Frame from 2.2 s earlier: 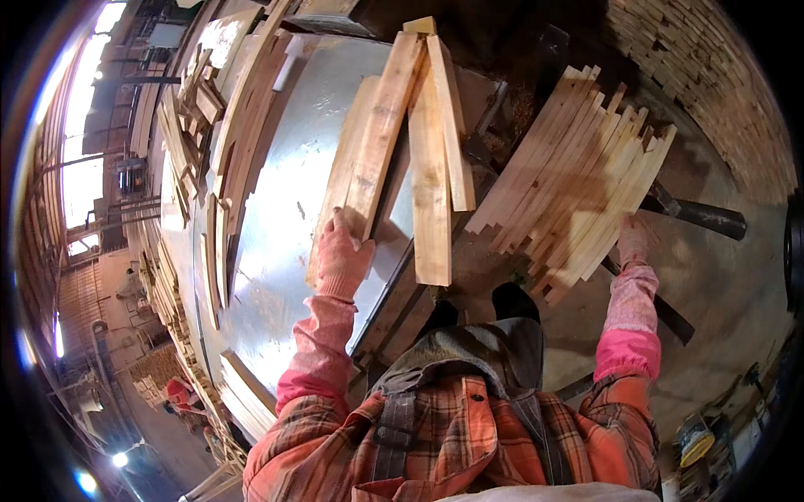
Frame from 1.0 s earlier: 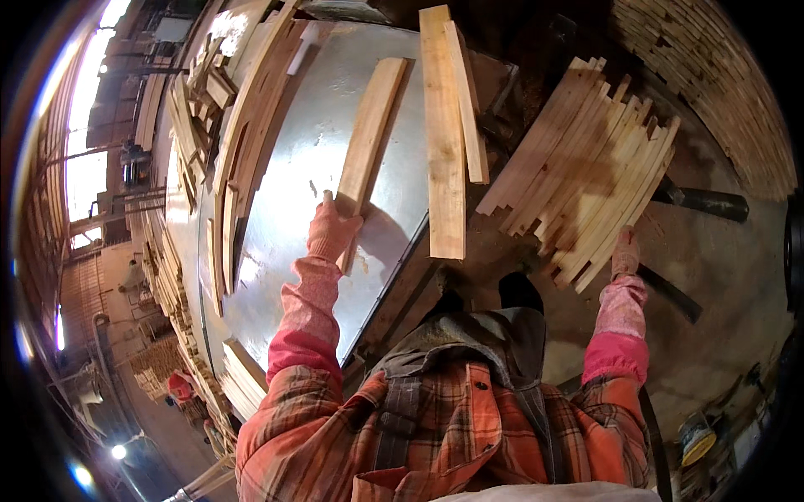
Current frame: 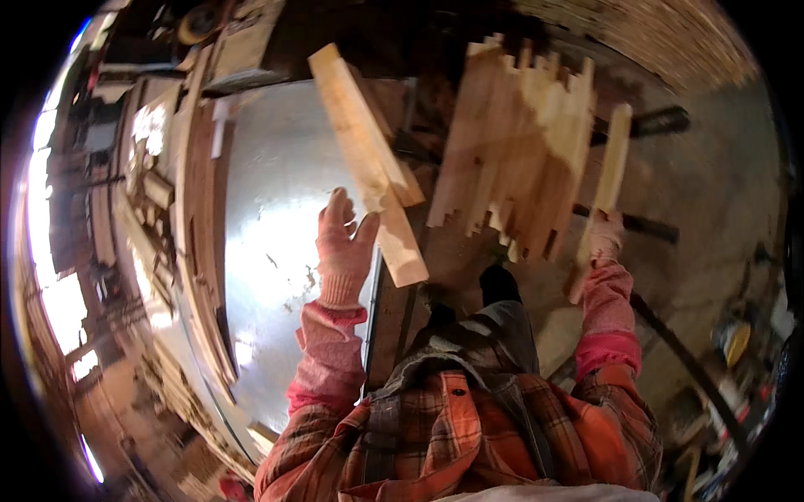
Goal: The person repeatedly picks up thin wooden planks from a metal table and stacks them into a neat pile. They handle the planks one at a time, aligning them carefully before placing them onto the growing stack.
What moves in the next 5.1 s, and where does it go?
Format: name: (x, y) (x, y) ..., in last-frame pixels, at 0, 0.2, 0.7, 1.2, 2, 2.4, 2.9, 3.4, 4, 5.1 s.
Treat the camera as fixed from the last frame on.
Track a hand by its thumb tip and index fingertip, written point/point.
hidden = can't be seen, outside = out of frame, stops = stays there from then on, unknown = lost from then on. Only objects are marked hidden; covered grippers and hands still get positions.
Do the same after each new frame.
tan wooden plank: (608, 188) (587, 171) (588, 163) (588, 163) (588, 163) (588, 163) (588, 163) (588, 163) (588, 163) hidden
wide wooden plank: (366, 163) (358, 156) (355, 160) (315, 205) (456, 119) (453, 116) (452, 111) (449, 115) (454, 106) hidden
short rough-ended plank: (389, 148) (389, 148) (389, 148) (376, 155) (550, 145) (494, 105) (466, 119) (461, 124) (467, 113) hidden
left hand: (374, 218)/(343, 191) (387, 188)/(351, 168) (382, 244)/(353, 217) (349, 294)/(357, 263) (444, 211)/(436, 200) (437, 201)/(432, 195) (437, 194)/(440, 172) (434, 197)/(429, 183) (444, 188)/(439, 185) (263, 435)/(244, 431)
right hand: (614, 207)/(622, 205) (583, 189)/(586, 191) (434, 187)/(467, 154) (416, 218)/(411, 205) (534, 203)/(535, 198) (472, 160)/(482, 162) (442, 172)/(461, 166) (454, 162)/(456, 171) (449, 144)/(454, 146) (320, 329)/(307, 309)

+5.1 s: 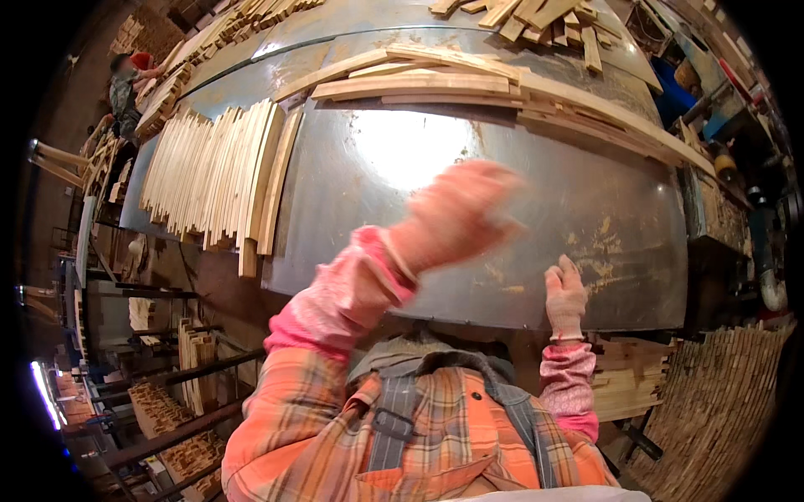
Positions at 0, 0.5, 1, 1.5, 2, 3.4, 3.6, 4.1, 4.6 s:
long plank with dark knot: (459, 58) (428, 44) (374, 53) (284, 103) (252, 171) (195, 167) (202, 180) (192, 182) (153, 234)
left hand: (507, 231)/(509, 193) (196, 95)/(177, 73) unknown
right hand: (553, 274)/(566, 258) (547, 107)/(548, 69) (462, 87)/(460, 72) (386, 162)/(387, 154) (277, 203)/(295, 211) (228, 177)/(239, 182) (239, 175)/(245, 180) (241, 162)/(244, 166) (244, 256)/(245, 253)

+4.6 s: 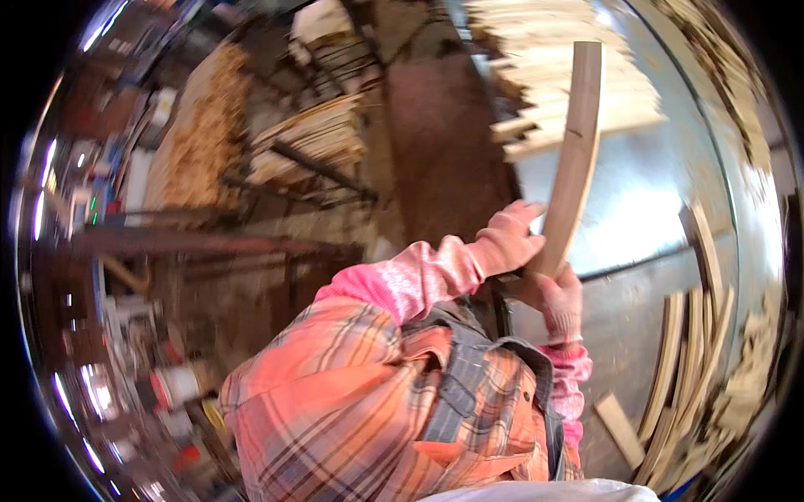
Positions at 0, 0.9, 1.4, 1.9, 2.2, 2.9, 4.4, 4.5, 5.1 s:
long plank with dark knot: (575, 157) (305, 158) hidden hidden hidden hidden hidden hidden hidden
long tan plank: hidden hidden hidden (723, 360) (723, 360) (692, 351) (628, 155) (624, 143) (600, 134)
pale wooden plank: hidden hidden hidden (731, 344) (727, 355) (694, 337) (695, 388) (698, 388) (662, 353)
reddish knotty plank: (707, 251) (707, 251) (707, 251) (707, 251) (707, 251) (707, 251) (707, 251) (707, 251) (686, 265)
left hand: (541, 234)/(548, 212) (288, 161)/(290, 162) (287, 107)/(287, 107) (573, 116)/(590, 111) (663, 183)/(669, 170) (646, 249)/(664, 222) (560, 154)/(574, 131) (564, 145)/(579, 117) (638, 281)/(658, 257)
right hand: (540, 273)/(538, 257) (421, 159)/(432, 151) (445, 190)/(453, 190) (647, 321)/(658, 324) (709, 350)/(708, 360) (676, 366)/(685, 372) (662, 348)/(670, 367) (660, 390)/(669, 414) (591, 345)/(594, 363)

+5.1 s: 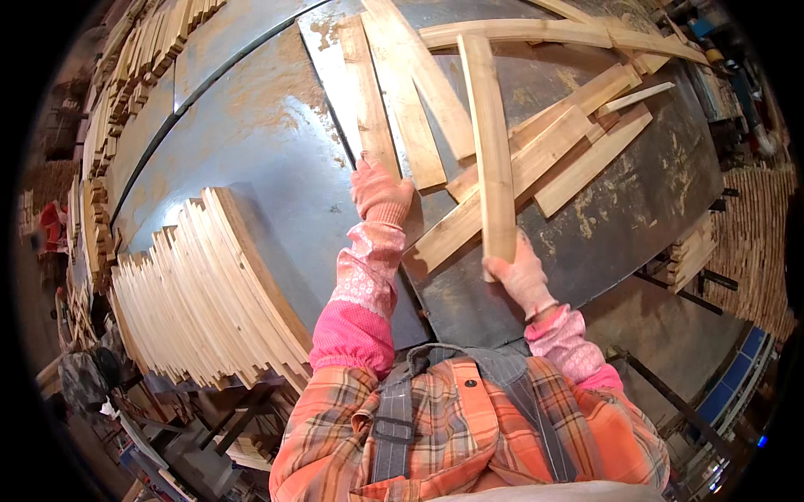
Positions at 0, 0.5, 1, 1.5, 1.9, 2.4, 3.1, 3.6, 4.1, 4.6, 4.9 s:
pale wooden plank: (490, 144) (477, 173) (302, 228) (264, 264) (249, 262) hidden hidden hidden hidden hidden hidden
reddish knotty plank: (368, 107) (367, 181) (274, 258) (241, 263) (241, 263) hidden hidden hidden hidden hidden hidden
long wooden plank: (518, 176) (510, 180) (328, 205) (282, 268) (269, 266) (272, 263) hidden hidden hidden hidden hidden
yellowish wooden plank: (410, 113) (410, 113) (410, 113) (410, 113) (410, 113) (410, 113) (410, 113) (332, 193) (284, 251) hidden hidden
long pale plank: (423, 75) (423, 75) (423, 75) (423, 75) (423, 75) (284, 171) (316, 158) (336, 201) (273, 259) hidden hidden
knotty wooden plank: (515, 31) (515, 31) (515, 31) (307, 91) (254, 117) (254, 117) (279, 98) (313, 192) (306, 257) (295, 272) hidden
long wooden plank: hidden (610, 39) (610, 39) (610, 39) (396, 81) (284, 103) (268, 276) (268, 276) (268, 276) hidden hidden
long yellowish plank: hidden hidden hidden hidden hidden hidden hidden hidden hidden (519, 36) (492, 57)
left hand: (404, 181)/(368, 156) (428, 258)/(391, 235) (331, 324)/(311, 303) (308, 305)/(276, 290) (294, 297)/(265, 285) (301, 172)/(284, 190) (318, 189)/(312, 192) (334, 222)/(328, 233) (321, 277)/(287, 258) (302, 291)/(272, 275) (383, 245)/(350, 220)
right hand: (488, 257)/(509, 231) (470, 263)/(470, 253) (368, 309)/(382, 286) (402, 85)/(397, 65) (451, 91)/(443, 73) (354, 115)/(364, 104) (313, 116)/(298, 95) (345, 249)/(333, 234) (346, 241)/(351, 212) (529, 13)/(545, 9) (545, 11)/(561, 11)

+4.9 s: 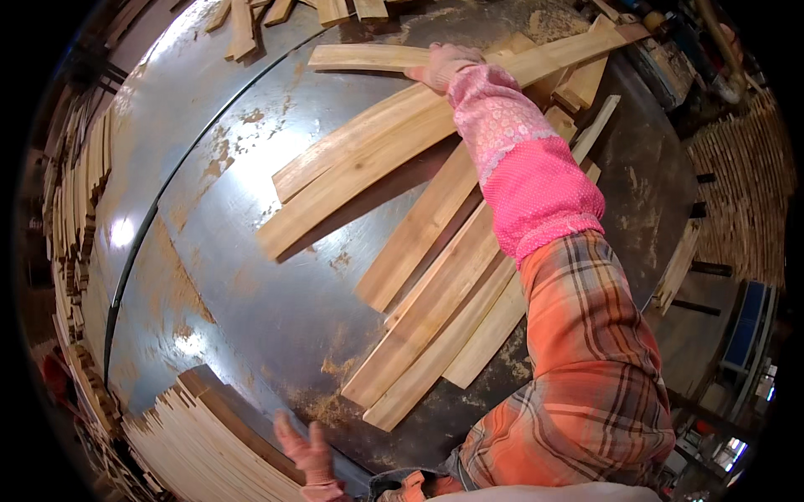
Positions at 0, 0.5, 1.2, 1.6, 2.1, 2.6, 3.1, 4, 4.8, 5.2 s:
smooth pale plank: (492, 329) (492, 329) (492, 329) (492, 329) hidden hidden hidden (495, 364) (535, 346) (535, 346)
long yellowish plank: (364, 169) (332, 298) (329, 346) stops
small bunch of planks: hidden hidden (579, 108) (579, 108) (564, 94) (587, 158) (555, 325) (267, 443) (284, 446) (284, 446)
short narrow plank: (595, 129) (595, 129) (624, 281) (630, 243) (630, 243) (630, 243) (630, 243) (630, 243) (631, 265) (685, 217)
left hand: (316, 427)/(281, 412) (362, 407)/(314, 397) (343, 409)/(316, 395) (553, 203)/(521, 172) (584, 112)/(575, 112) (609, 188)/(607, 188) (560, 400)/(539, 351) (321, 450)/(289, 450) (404, 465)/(379, 455) (436, 467)/(425, 456)
right hand: (414, 70)/(440, 55) (380, 213)/(414, 198) (626, 324)/(643, 311) (632, 186)/(624, 188) (581, 125)/(588, 126) (624, 192)/(605, 190) (542, 425)/(532, 415) (493, 414)/(497, 379) (615, 310)/(618, 305) (671, 248)/(665, 247)

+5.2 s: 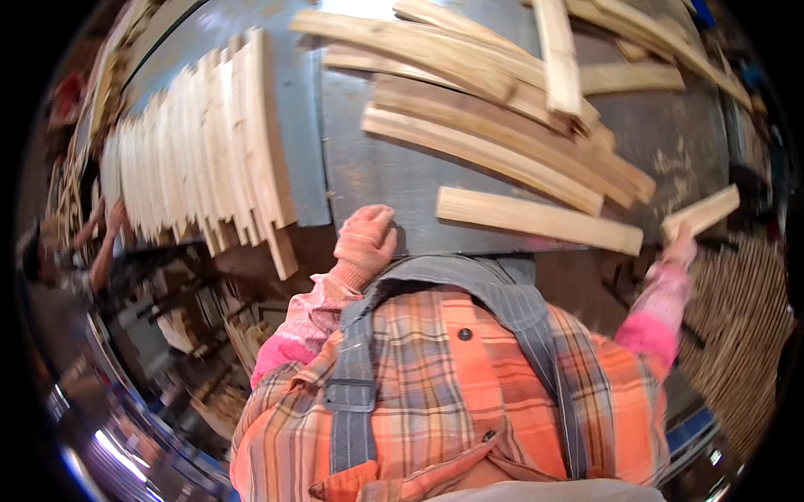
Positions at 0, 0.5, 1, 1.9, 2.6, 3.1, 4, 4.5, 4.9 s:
smooth pale plank: (540, 220) (530, 224) (501, 189) (359, 175) (365, 178) (283, 120) hidden hidden hidden
long yellowish plank: (404, 50) (404, 50) (404, 50) (447, 66) (322, 140) (265, 126) hidden hidden hidden
long light plank: (484, 153) (484, 153) (484, 153) (484, 153) (484, 153) (484, 153) (449, 151) (294, 157) (292, 120)
long brownish plank: (502, 132) (502, 132) (502, 132) (502, 132) (502, 132) (495, 119) (294, 163) (280, 142) (277, 118)
whitish wooden plank: (557, 53) (557, 53) (557, 53) (557, 53) (557, 53) (557, 53) (557, 53) (557, 53) (497, 19)
short narrow plank: (701, 213) (704, 192) stops
left hand: (391, 234)/(391, 214) (426, 230)/(427, 214) (416, 249)/(415, 244) (324, 168)/(365, 155) (368, 164)/(345, 165) (299, 157)/(268, 143) (297, 152)/(279, 134) (303, 144)/(276, 126) (365, 117)/(366, 109)
right hand: (681, 218)/(675, 223) (577, 238)/(581, 215) (586, 241)/(603, 215) (468, 90)/(479, 52) (497, 198)/(508, 170) (587, 187)/(598, 151) (485, 193)/(492, 145) (314, 160)/(322, 145) (536, 82)/(552, 66)

